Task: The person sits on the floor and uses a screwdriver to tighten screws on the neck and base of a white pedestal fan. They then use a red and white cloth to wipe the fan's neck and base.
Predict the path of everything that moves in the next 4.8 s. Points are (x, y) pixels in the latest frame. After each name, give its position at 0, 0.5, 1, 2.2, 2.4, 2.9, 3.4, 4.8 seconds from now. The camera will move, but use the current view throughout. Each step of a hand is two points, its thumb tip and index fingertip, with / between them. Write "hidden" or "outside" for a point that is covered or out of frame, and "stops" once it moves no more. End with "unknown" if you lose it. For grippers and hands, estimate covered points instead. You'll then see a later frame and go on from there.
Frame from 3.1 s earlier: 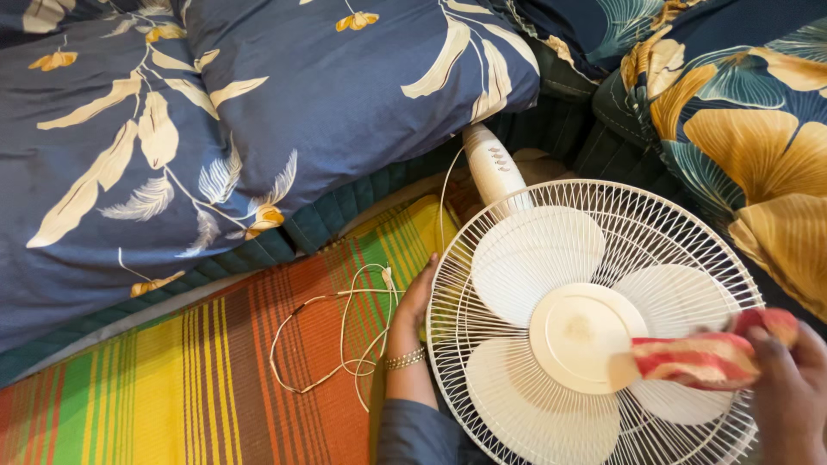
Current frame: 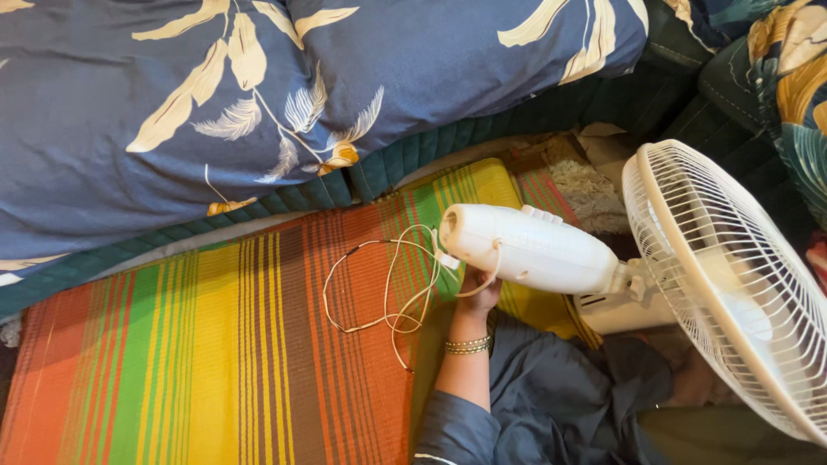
white pedestal fan: (653, 278) (685, 292) (684, 277) (797, 289) (811, 309) (776, 296) (750, 309) (691, 281)
left hand: (488, 270)/(490, 231) (597, 297)/(579, 242) (584, 250)/(551, 200) (787, 333)/(812, 242) outside (803, 357)/(816, 257) (682, 419)/(718, 339) (535, 375)/(487, 283)

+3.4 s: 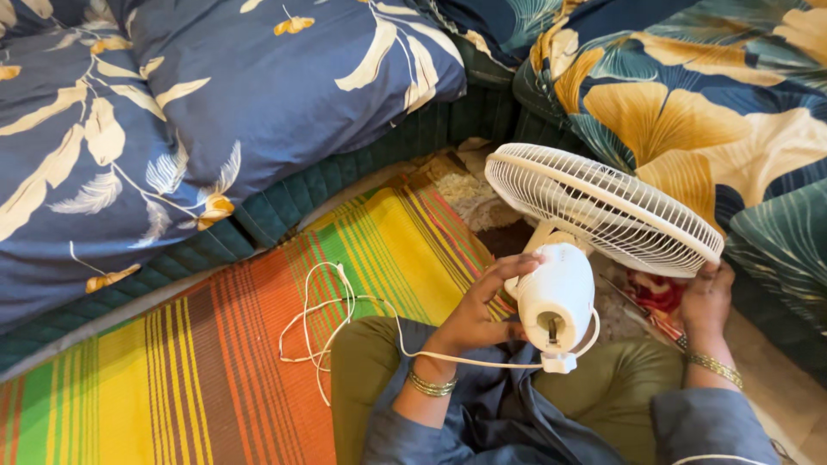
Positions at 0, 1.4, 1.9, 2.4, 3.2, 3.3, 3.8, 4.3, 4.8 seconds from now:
white pedestal fan: (581, 245) (525, 235) (498, 241) (488, 237) (491, 238) (491, 238) (497, 239) stops
left hand: (531, 338)/(535, 268) (420, 345)/(360, 282) (355, 344)/(308, 324) (348, 349)/(309, 340) (346, 345)/(306, 340) (346, 346)/(305, 342) (377, 371)/(330, 373) (407, 401)/(353, 404) (388, 375)/(336, 363)
right hand: (708, 257)/(715, 258) (611, 231)/(663, 204) (544, 226)/(597, 192) (518, 244)/(522, 238) (534, 244)/(513, 248) (534, 243)/(513, 247) (541, 237)/(525, 244) (548, 243)/(537, 249) (541, 246)/(524, 247)

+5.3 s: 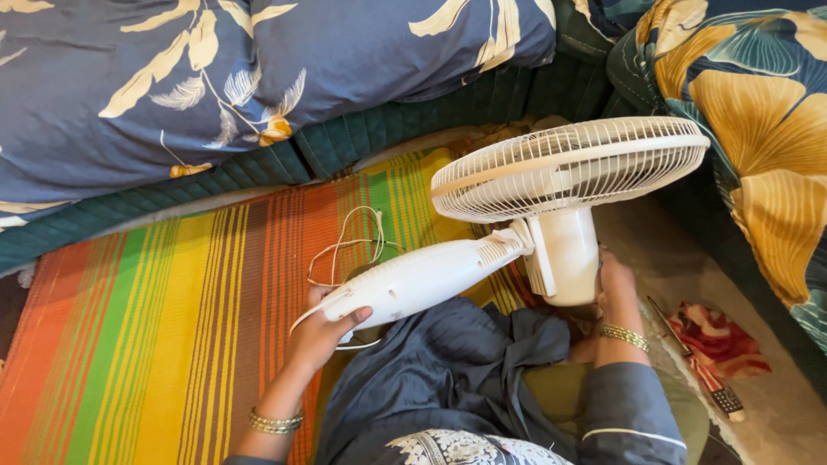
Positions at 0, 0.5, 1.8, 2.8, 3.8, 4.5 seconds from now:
white pedestal fan: (532, 220) (507, 206) (481, 177) (509, 202) (497, 203) (499, 202)
left hand: (367, 311)/(339, 294) (342, 348)/(339, 370) (307, 258)/(324, 288) (410, 323)/(430, 354) (424, 350)/(425, 351) (475, 243)/(478, 250)
right hand: (602, 248)/(594, 254) (608, 218)/(611, 223) (583, 213)/(578, 195) (546, 234)/(547, 221) (698, 329)/(705, 329) (727, 390)/(733, 390)

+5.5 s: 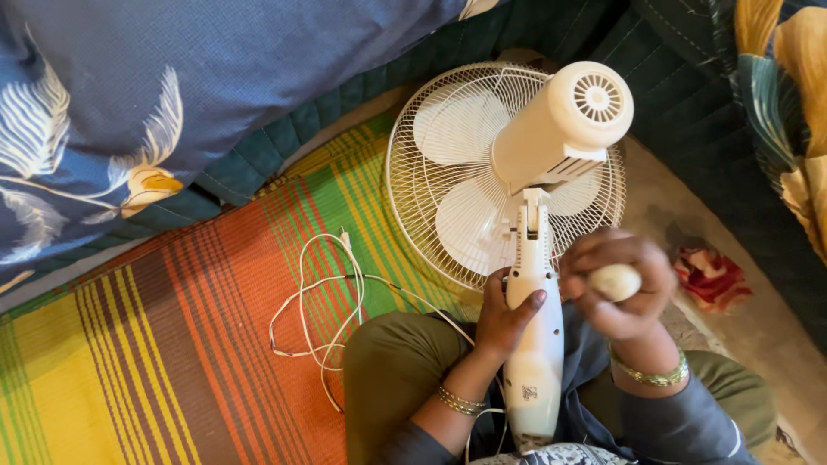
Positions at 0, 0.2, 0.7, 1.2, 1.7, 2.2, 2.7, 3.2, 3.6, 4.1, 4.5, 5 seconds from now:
stars-and-stripes screwdriver: (602, 283) (556, 293) (554, 272) (553, 246) (522, 252) (542, 264) (517, 262) (515, 257) (554, 254) (553, 264) (604, 263) (561, 265)
left hand: (542, 295)/(514, 272) (543, 300)/(514, 269) (536, 288)/(512, 262) (565, 323)/(535, 272) (555, 317)/(531, 272) (555, 321)/(501, 267) (539, 315)/(512, 268) (534, 288)/(533, 264) (570, 297)/(573, 262) (589, 286)/(571, 258) (589, 300)/(597, 276) (587, 283)/(570, 267)
right hand: (565, 282)/(583, 262) (530, 300)/(540, 281) (521, 263)/(555, 259) (542, 288)/(550, 264) (512, 286)/(515, 258) (520, 270)/(522, 280) (498, 260)/(504, 260) (511, 298)/(516, 273) (588, 302)/(568, 291) (570, 310)/(570, 289) (679, 313)/(629, 298) (636, 323)/(664, 280)

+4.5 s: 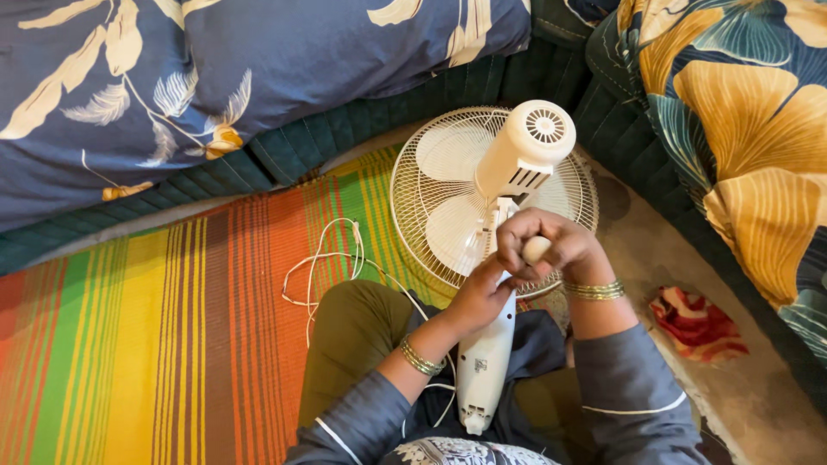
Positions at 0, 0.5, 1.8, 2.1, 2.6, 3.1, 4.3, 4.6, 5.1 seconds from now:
stars-and-stripes screwdriver: (531, 253) (489, 244) (493, 252) (492, 254) (479, 243) (486, 244) (473, 247) (466, 245) (478, 255)
left hand: (515, 281)/(519, 259) (507, 262)/(492, 244) (507, 256)/(482, 227) (513, 232)/(464, 232) (500, 253)/(473, 224) (500, 266)/(481, 217) (488, 262)/(460, 216) (480, 255)/(448, 229) (467, 267)/(457, 221)
right hand: (534, 263)/(512, 257) (491, 258)/(501, 222) (528, 253)/(532, 220) (514, 290)/(512, 249) (495, 272)/(496, 247) (492, 263)/(499, 234) (484, 265)/(490, 238) (489, 268)/(493, 235) (526, 222)/(528, 213)

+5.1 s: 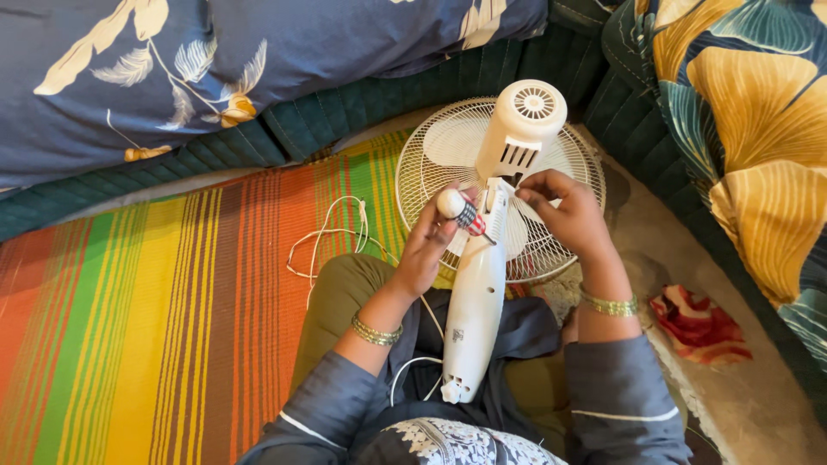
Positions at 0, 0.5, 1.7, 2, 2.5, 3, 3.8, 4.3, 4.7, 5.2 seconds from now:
white pedestal fan: (498, 196) (499, 192) (507, 200) (511, 195) (507, 209) (508, 216) stops
stars-and-stripes screwdriver: (468, 217) (457, 203) (471, 184) (485, 206) (456, 212) (447, 219) (444, 226) (440, 224) (440, 246) (440, 233)
left hand: (455, 225)/(452, 186) (472, 207)/(436, 168) (499, 167)/(449, 148) (494, 223)/(482, 154) (439, 240)/(442, 183) (444, 243)/(433, 188) (448, 251)/(450, 207) (422, 254)/(449, 200) (473, 273)/(459, 221) (438, 257)/(430, 216)
right hand: (522, 196)/(525, 188) (525, 223)/(523, 222) (507, 252)/(494, 253) (547, 237)/(543, 233) (550, 218)/(546, 216) (545, 225)/(541, 222) stops

